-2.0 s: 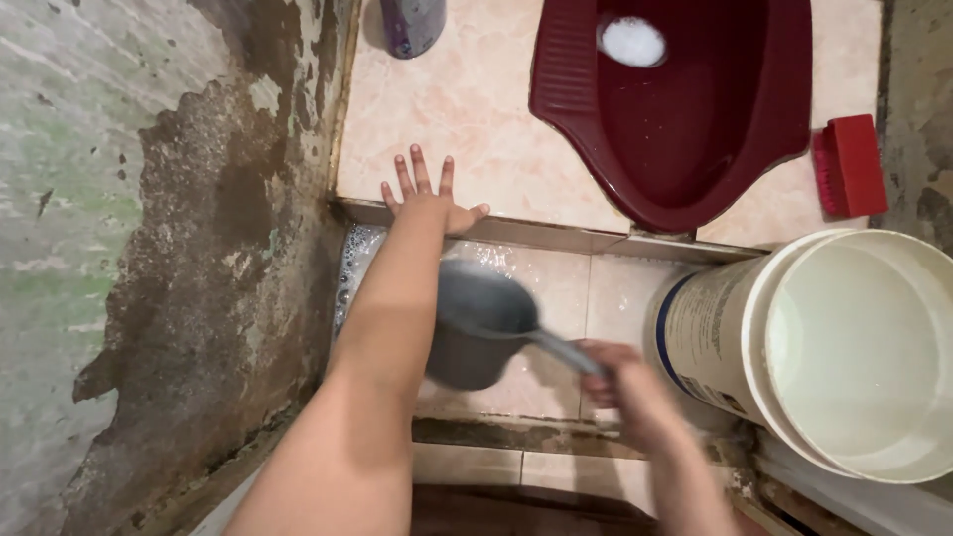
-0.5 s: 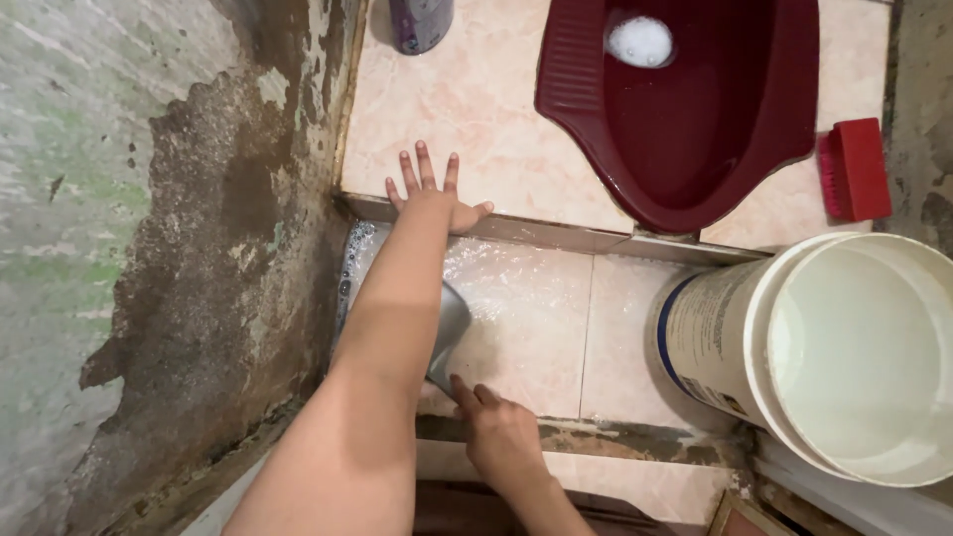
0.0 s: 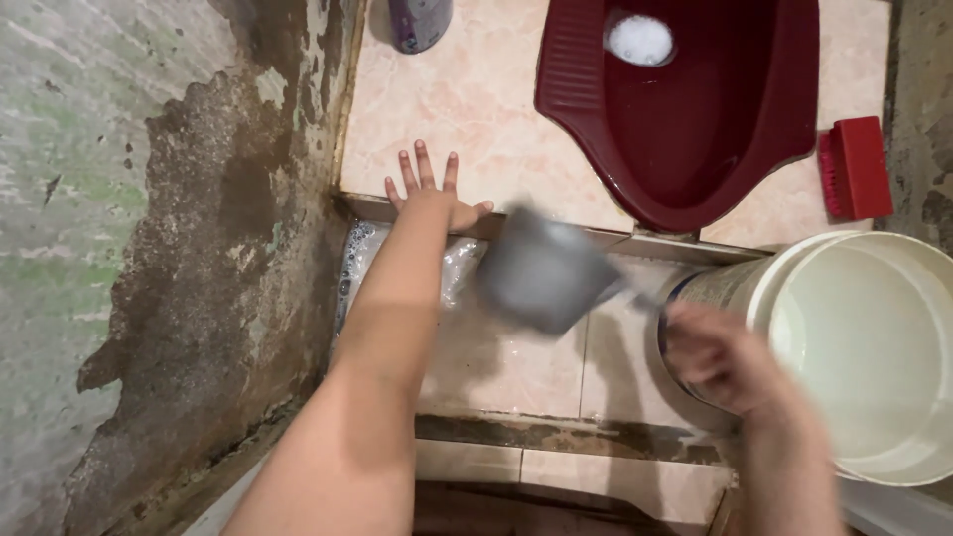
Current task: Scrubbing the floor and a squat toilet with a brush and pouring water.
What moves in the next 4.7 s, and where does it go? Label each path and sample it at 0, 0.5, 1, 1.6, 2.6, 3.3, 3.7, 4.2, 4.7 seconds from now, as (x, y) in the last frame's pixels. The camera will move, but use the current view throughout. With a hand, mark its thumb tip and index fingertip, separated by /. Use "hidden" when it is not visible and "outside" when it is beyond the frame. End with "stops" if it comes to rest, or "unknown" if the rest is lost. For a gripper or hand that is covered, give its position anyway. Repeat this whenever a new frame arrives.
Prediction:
gray plastic water dipper: (543, 272) (625, 193) (602, 323) (361, 298) (565, 313) (374, 268) (484, 323) (660, 148) (620, 357)
right hand: (677, 310)/(664, 316) (724, 301)/(682, 296) (554, 392)/(574, 366) (467, 352)/(456, 335) (649, 388)/(634, 376) (416, 378)/(415, 362) (610, 336)/(583, 341) (751, 273)/(701, 261) (590, 412)/(612, 382)

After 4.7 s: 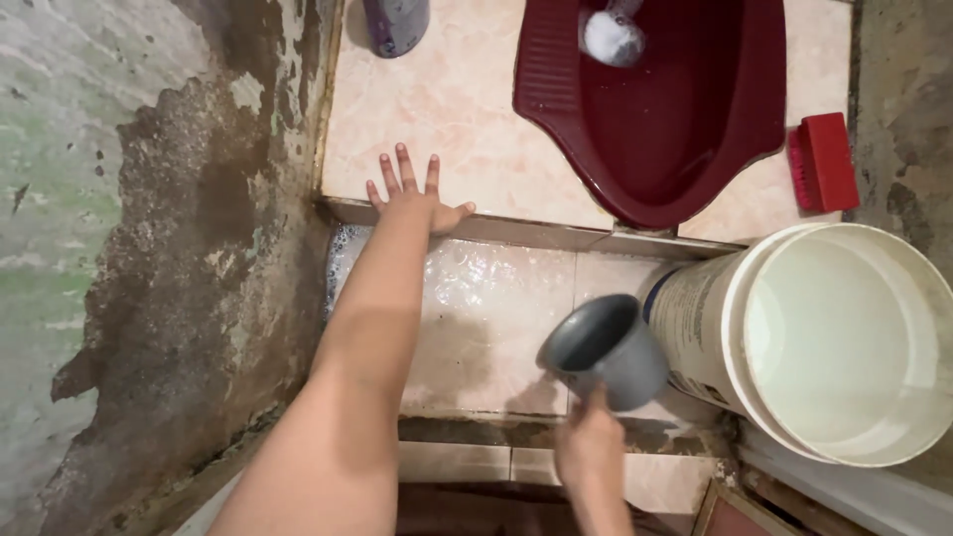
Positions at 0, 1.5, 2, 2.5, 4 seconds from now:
gray plastic water dipper: (605, 351) (527, 291) (511, 285) (439, 332) (436, 283)
right hand: (577, 407)/(598, 376) (668, 347)/(642, 346) (481, 387)/(493, 346) (528, 344)/(502, 345) (398, 391)/(426, 344)

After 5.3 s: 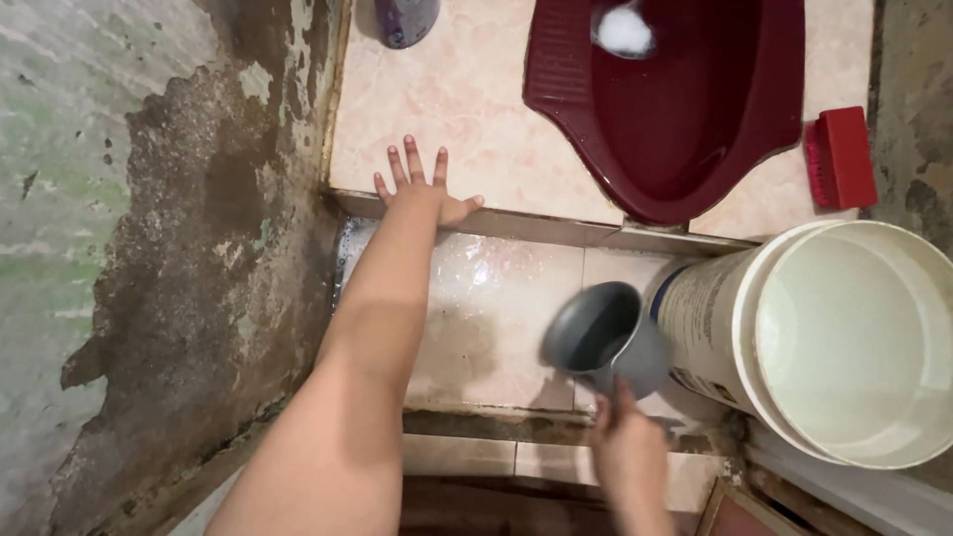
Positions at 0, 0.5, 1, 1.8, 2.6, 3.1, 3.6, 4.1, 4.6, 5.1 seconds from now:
gray plastic water dipper: (605, 339) (368, 293) (565, 226) (840, 363) (820, 340) (766, 225) (681, 42) (823, 62) (599, 314) (473, 279)
right hand: (602, 397)/(611, 377) (432, 387)/(423, 351) (710, 287)/(679, 283) (916, 434)/(907, 430) (902, 429)/(894, 425) unknown

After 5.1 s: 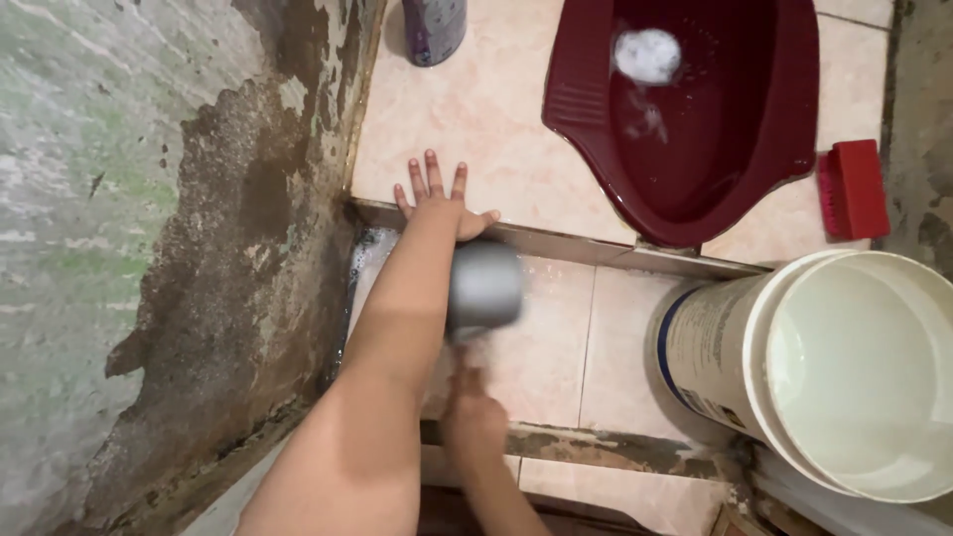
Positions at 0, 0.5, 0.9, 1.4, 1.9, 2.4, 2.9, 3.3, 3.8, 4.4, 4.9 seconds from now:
gray plastic water dipper: (481, 286) (464, 351) (683, 149) (607, 347) (352, 314) (644, 183) (572, 333) (541, 300) (375, 299) (690, 155) (621, 348)
right hand: (458, 391)/(469, 352) (571, 360)/(550, 362) (788, 258)/(732, 253) (592, 423)/(608, 388) (447, 406)/(435, 376) (762, 275)/(727, 274) (626, 394)/(634, 375) (492, 386)/(510, 348) (465, 352)/(450, 342) (813, 260)/(754, 256) (588, 410)/(607, 381)

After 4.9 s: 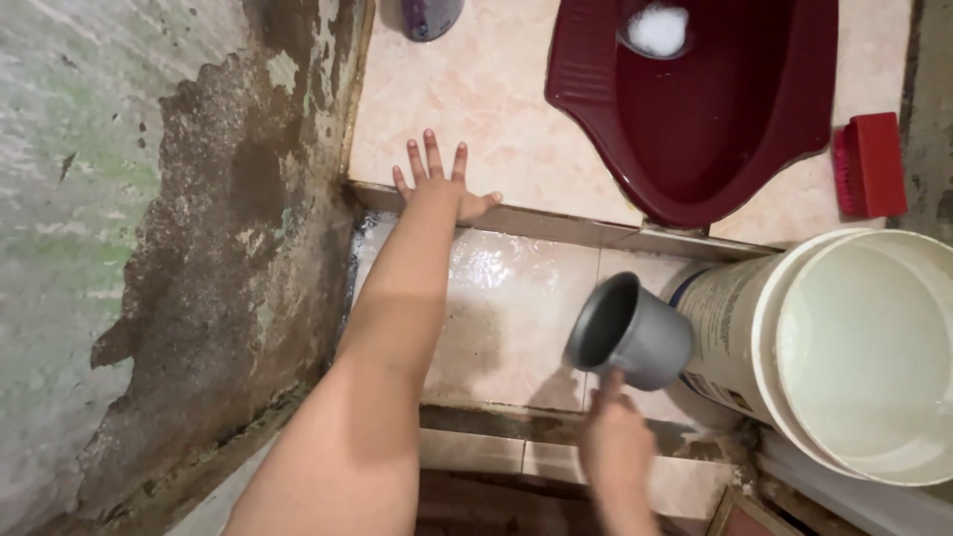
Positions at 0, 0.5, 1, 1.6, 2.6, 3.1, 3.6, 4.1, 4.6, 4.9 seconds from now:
gray plastic water dipper: (628, 332) (368, 293) (632, 196) (596, 341) (450, 317) (714, 110) (595, 353) (384, 262) (483, 325) (667, 192)
right hand: (595, 394)/(614, 365) (441, 380)/(435, 350) (775, 281)/(740, 281) (621, 395)/(629, 367) (525, 334)/(501, 329) (865, 212)/(788, 198) (610, 394)/(616, 376) (396, 380)/(408, 355) (619, 335)/(587, 336) (813, 303)/(760, 282)

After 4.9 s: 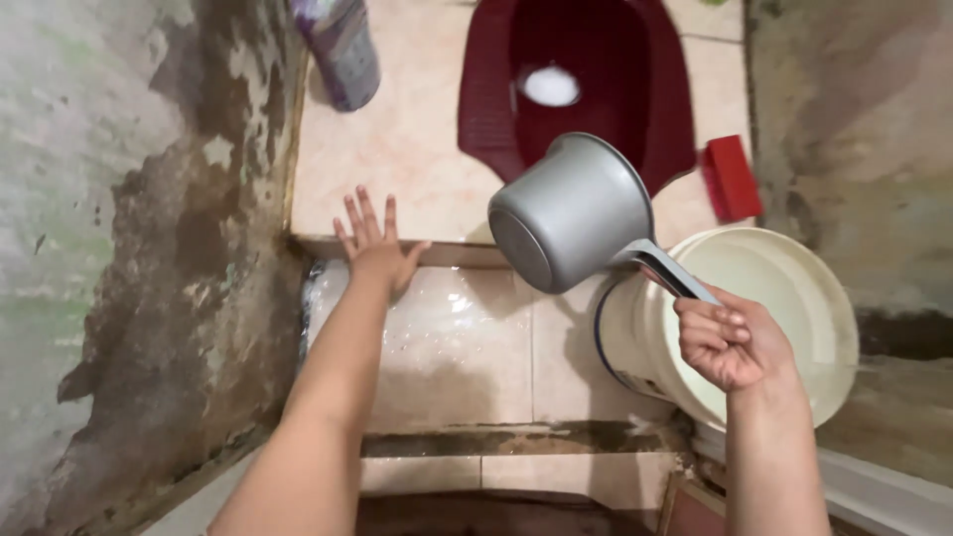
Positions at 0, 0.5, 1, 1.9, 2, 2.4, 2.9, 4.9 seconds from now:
gray plastic water dipper: (572, 213) (780, 291) (674, 316) (776, 147) (708, 119) outside (842, 168) (614, 309)
purple cleaner bottle with green cap: (338, 45) (338, 45) (338, 45) (338, 45) (338, 45) (338, 45) (338, 45) (275, 5)
left hand: (431, 239)/(392, 195) (482, 272)/(458, 220) (476, 278)/(458, 221) (502, 203)/(442, 141) (499, 203)/(440, 143) (491, 206)/(437, 150) (484, 196)/(442, 147) (328, 107)/(342, 79)
right hand: (701, 291)/(657, 279) (827, 395)/(813, 369) (701, 347)/(698, 345) (824, 211)/(848, 197) (759, 182)/(775, 161) (640, 33)/(659, 19) (806, 288)/(848, 280) (725, 384)/(723, 371)

